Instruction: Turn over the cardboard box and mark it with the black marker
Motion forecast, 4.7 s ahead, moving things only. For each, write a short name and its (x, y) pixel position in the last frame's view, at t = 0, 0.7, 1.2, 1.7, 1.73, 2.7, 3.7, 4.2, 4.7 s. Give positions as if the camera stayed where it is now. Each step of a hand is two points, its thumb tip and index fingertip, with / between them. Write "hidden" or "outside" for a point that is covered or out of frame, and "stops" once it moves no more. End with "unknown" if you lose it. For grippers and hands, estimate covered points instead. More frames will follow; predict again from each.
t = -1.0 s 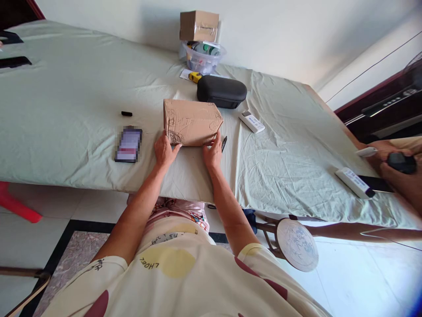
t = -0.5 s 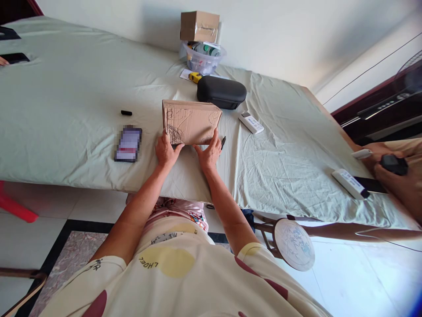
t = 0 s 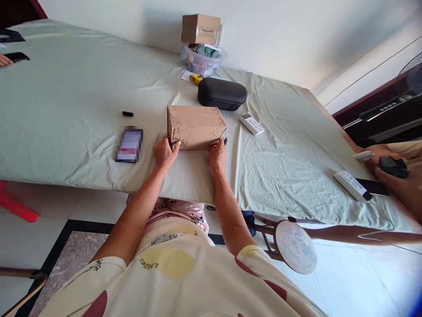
black marker: (225, 143) (225, 143) (225, 143) (225, 143) (225, 143) hidden hidden (218, 150) (242, 145)
left hand: (177, 142)/(171, 142) (169, 142)/(170, 144) (169, 143)/(170, 145) (178, 123)/(175, 113) (178, 123)/(175, 114) (177, 131)/(177, 122) (176, 132)/(179, 122) (180, 132)/(180, 122) (179, 135)/(178, 120)

